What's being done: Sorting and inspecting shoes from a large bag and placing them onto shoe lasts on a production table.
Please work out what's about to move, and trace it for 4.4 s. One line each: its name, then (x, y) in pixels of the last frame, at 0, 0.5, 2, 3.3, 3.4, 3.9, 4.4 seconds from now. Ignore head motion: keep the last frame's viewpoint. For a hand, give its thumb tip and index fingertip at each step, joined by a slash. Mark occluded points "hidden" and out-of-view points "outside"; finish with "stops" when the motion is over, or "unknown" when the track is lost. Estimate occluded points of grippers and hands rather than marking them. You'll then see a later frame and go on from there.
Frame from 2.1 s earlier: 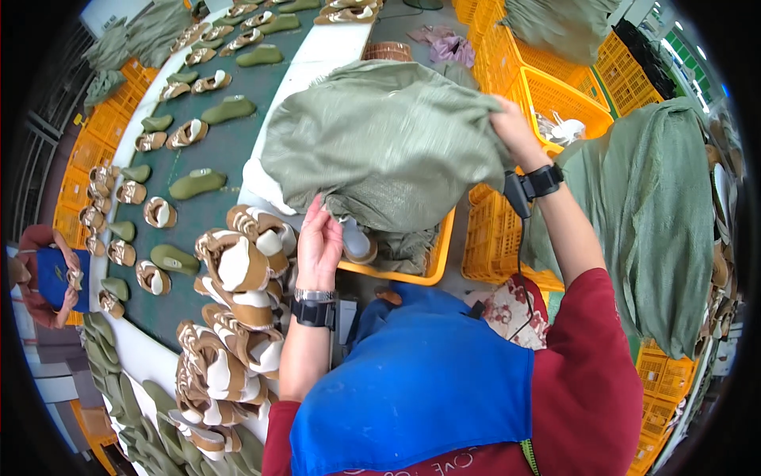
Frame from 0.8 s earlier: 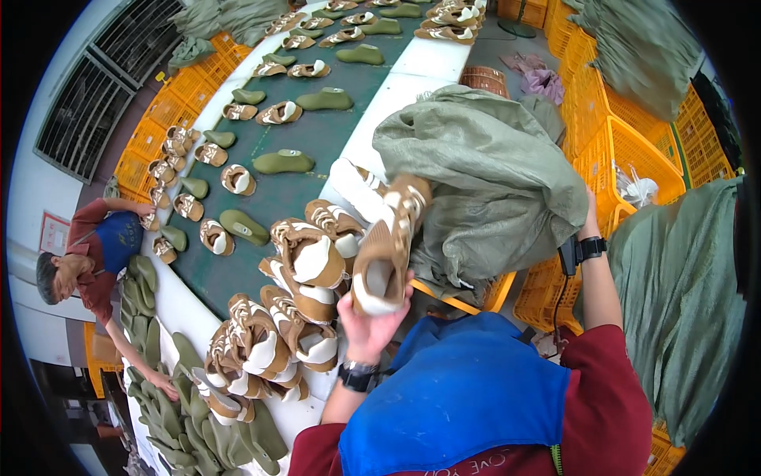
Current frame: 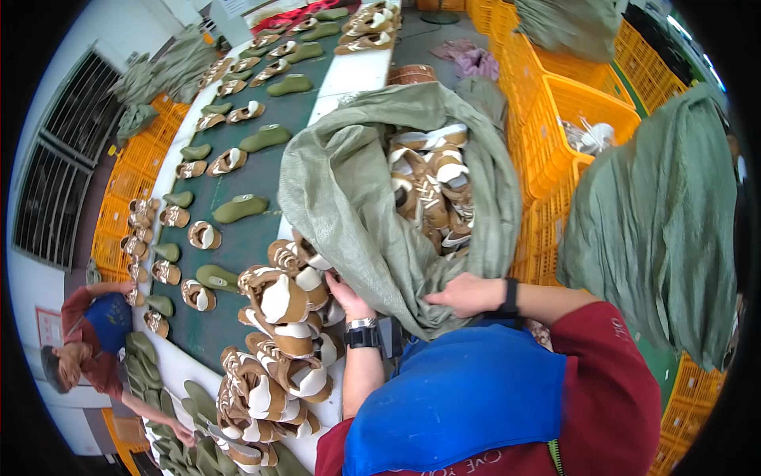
brown and white sneaker: hidden hidden (368, 245) (355, 262) (349, 265) (185, 387) (195, 471)
brown and white sneaker: hidden hidden (399, 239) (403, 238) (391, 228) (308, 335) (269, 422)
left hand: (324, 271)/(340, 255) (433, 275)/(430, 246) (380, 278)/(362, 270) (365, 287)/(381, 270) (374, 301)/(375, 269) (187, 395)/(190, 369) (197, 475)/(193, 462)
right hand: (459, 303)/(431, 294) (448, 333)/(429, 327) (422, 268)/(424, 264) (455, 273)/(435, 241) (424, 261)/(409, 234) (305, 362)/(264, 347) outside/(236, 470)

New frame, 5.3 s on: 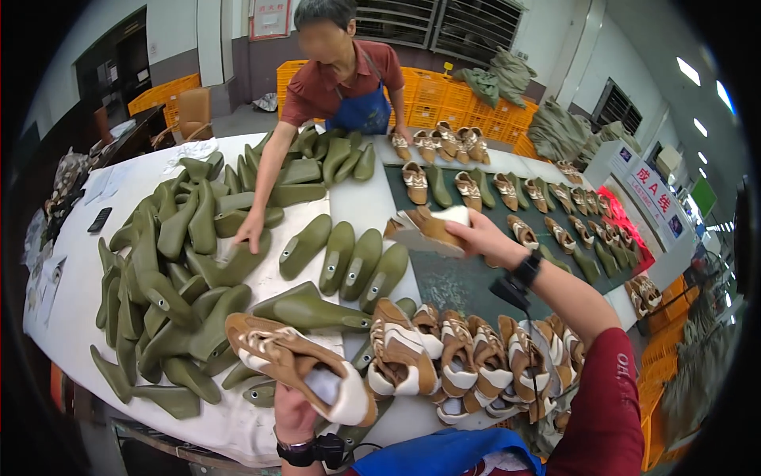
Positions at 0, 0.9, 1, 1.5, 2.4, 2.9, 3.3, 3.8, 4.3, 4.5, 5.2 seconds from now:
brown and white sneaker: (300, 367) (302, 365) (306, 365) (333, 362) (365, 373) (356, 356) (386, 329) (411, 341) (387, 341) (395, 339) (483, 371)
brown and white sneaker: (430, 231) (341, 199) stops
green shoe last: (385, 276) (453, 276) (460, 277) (474, 267) stops
brown and white sneaker: hidden (436, 308) (436, 308) (437, 324) (442, 244) stops
brown and white sneaker: hidden hidden hidden (481, 352) (481, 352) (481, 343) (476, 358) (483, 381) (483, 381) (483, 381) hidden
left hand: (301, 385)/(296, 344) (333, 370)/(331, 342) (338, 365)/(336, 340) (365, 385)/(364, 363) (366, 391)/(369, 377) (344, 372)/(334, 349) (378, 348)/(364, 322) (411, 346)/(405, 331) (380, 353)/(377, 338) (392, 354)/(389, 336) (579, 418)/(583, 406)
right hand: (453, 212)/(444, 211) (450, 284)/(445, 279) (471, 291)/(464, 283) (433, 311)/(429, 313) (449, 296)/(447, 285) (466, 354)/(468, 339) (474, 386)/(474, 365) (478, 365)/(482, 349) (475, 392)/(486, 378) (522, 397)/(528, 380) (583, 427)/(583, 426)

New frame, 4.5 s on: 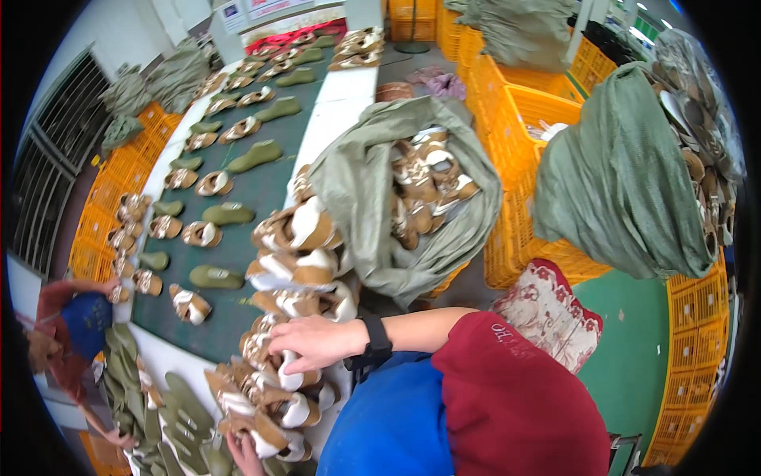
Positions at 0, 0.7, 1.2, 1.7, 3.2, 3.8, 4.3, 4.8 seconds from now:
brown and white sneaker: hidden (448, 193) (443, 205) (418, 166) (324, 195) stops
brown and white sneaker: hidden hidden hidden hidden (439, 221) (447, 218) (396, 264) (400, 240)
brown and white sneaker: hidden hidden hidden hidden (447, 151) (447, 151) (441, 182) (428, 202)
left hand: (244, 433)/(234, 423) (394, 263)/(383, 246) (400, 196)/(392, 198) (414, 237)/(402, 230) (404, 261)/(392, 244) (448, 210)/(448, 214) (398, 277)/(383, 274) (440, 251)/(419, 220)
right hand: (292, 371)/(277, 352) (453, 198)/(454, 195) (466, 182)/(462, 192) (438, 179)/(435, 178) (457, 228)/(449, 232) (449, 179)/(442, 175) (444, 178)/(443, 164) (427, 224)/(419, 223)

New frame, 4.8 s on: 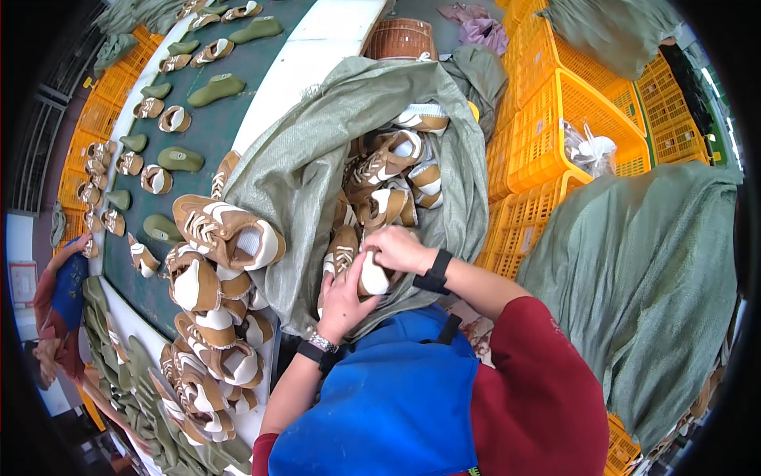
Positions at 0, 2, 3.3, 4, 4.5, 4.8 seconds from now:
brown and white sneaker: (340, 262) (343, 265) (343, 265) (343, 265) (342, 263) (330, 279)
brown and white sneaker: (379, 238) (159, 399) (176, 392) stops
brown and white sneaker: hidden (382, 220) (420, 240) (373, 274) (368, 300) (377, 298)
left hand: (378, 300)/(362, 255) (187, 407)/(179, 413) (373, 267)/(362, 239) (360, 267)/(356, 251) (334, 304)/(322, 278) (313, 292)/(311, 279)
right hand: (376, 254)/(367, 249) (398, 202)/(397, 209) (467, 190)/(439, 196) (366, 283)/(362, 281) (360, 272)/(360, 255) (376, 270)/(372, 268)

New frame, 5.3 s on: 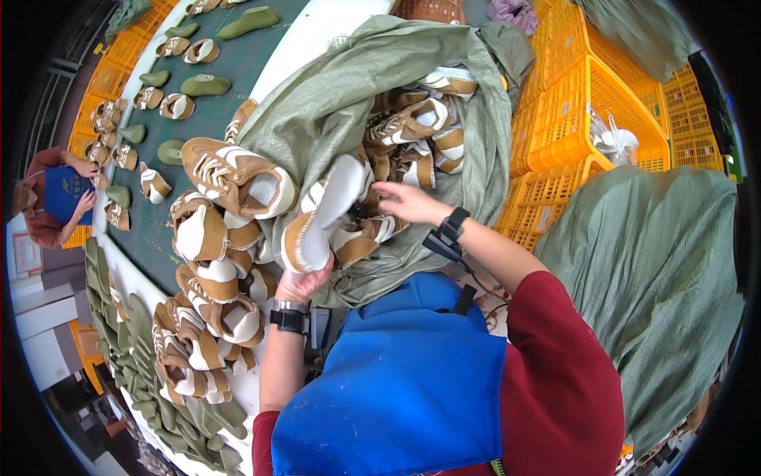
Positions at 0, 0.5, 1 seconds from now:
brown and white sneaker: (364, 238) (373, 255) (369, 246)
brown and white sneaker: (411, 165) (411, 162) (413, 201)
left hand: (301, 239)/(328, 238) (350, 254)/(353, 229) (361, 206)/(348, 187)
right hand: (381, 206)/(374, 188) (411, 168)/(431, 145) (459, 205)/(430, 209)

